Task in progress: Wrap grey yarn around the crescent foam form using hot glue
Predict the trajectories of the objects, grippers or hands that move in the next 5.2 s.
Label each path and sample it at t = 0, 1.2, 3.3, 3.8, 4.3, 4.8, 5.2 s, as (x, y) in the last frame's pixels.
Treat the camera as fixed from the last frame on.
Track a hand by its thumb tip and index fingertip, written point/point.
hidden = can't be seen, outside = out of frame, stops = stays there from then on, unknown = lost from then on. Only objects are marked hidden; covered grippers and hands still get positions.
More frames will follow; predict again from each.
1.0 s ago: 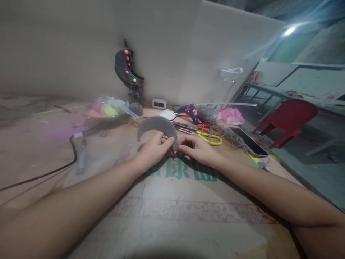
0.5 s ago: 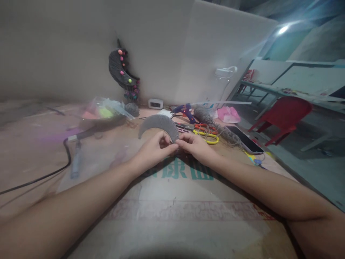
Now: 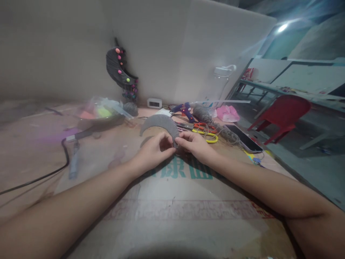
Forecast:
grey yarn-wrapped crescent form: (161, 122) (163, 123) hidden (151, 123) stops
loose grey yarn strand: hidden hidden (180, 149) (179, 149) (178, 149) (178, 149) (187, 149)
left hand: (176, 149)/(171, 145) (171, 137)/(169, 143) unknown
right hand: (175, 139)/(179, 144) (176, 138)/(180, 143) (175, 138)/(177, 142) (179, 134)/(179, 139) (175, 141)/(176, 143) (178, 138)/(177, 142) (183, 134)/(181, 129)

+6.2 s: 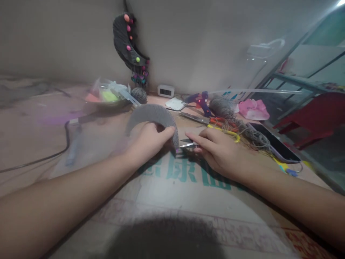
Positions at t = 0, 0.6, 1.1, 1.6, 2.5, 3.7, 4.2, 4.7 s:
small metal thread snips: (188, 144) (178, 154) (178, 155) (177, 157) (180, 154) (177, 158) (191, 142) (190, 143)
left hand: (173, 130)/(170, 141) (175, 133)/(172, 141) (176, 134)/(172, 141) (176, 134)/(171, 143) (174, 133)/(170, 144) (176, 136)/(169, 148) (177, 125)/(173, 140) (178, 124)/(174, 139)
right hand: (197, 149)/(186, 137) (191, 155)/(182, 145) (190, 156)/(183, 145) (191, 156)/(183, 147) (193, 153)/(184, 145) (192, 160)/(182, 150) (197, 142)/(189, 135) (194, 147)/(187, 138)

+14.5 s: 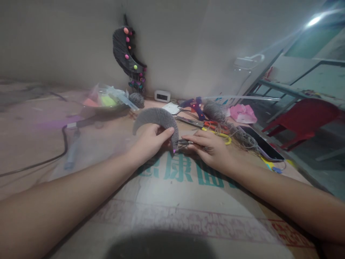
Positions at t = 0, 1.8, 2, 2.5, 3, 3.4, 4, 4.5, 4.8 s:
grey yarn-wrapped crescent form: (157, 117) (158, 118) (157, 116) (158, 117) (160, 117) (162, 116) (164, 116) (175, 129) (176, 152)
small metal thread snips: (185, 142) (185, 142) (185, 142) (186, 142) (191, 137) (195, 121) hidden hidden hidden
left hand: (175, 128)/(170, 141) (176, 129)/(170, 142) (174, 125)/(170, 140) (174, 127)/(171, 144) (175, 128)/(170, 143) (174, 128)/(168, 142) (178, 129)/(175, 130) (175, 131)/(172, 136) (172, 123)/(166, 127)
right hand: (189, 146)/(182, 138) (190, 146)/(182, 139) (189, 146)/(182, 139) (191, 146)/(183, 138) (195, 140)/(186, 133) (198, 130)/(196, 112) (173, 126)/(174, 128) (178, 130)/(173, 129) (174, 131)/(171, 133)

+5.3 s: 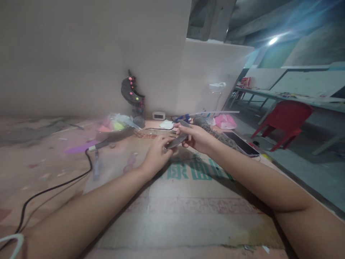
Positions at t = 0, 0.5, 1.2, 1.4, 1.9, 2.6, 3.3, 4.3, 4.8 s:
grey yarn-wrapped crescent form: (178, 140) (159, 130) stops
blue hot glue gun: (184, 119) (184, 119) (184, 119) (184, 120) (185, 116) (196, 143) (195, 147) stops
left hand: (176, 148)/(176, 140) (168, 135)/(169, 138) (169, 137)/(165, 143) stops
right hand: (178, 129)/(175, 127) (176, 136)/(177, 140) (193, 128)/(193, 123) (186, 128)/(187, 123) (184, 124)/(186, 126) (192, 149)/(192, 150) (192, 151)/(196, 153) stops

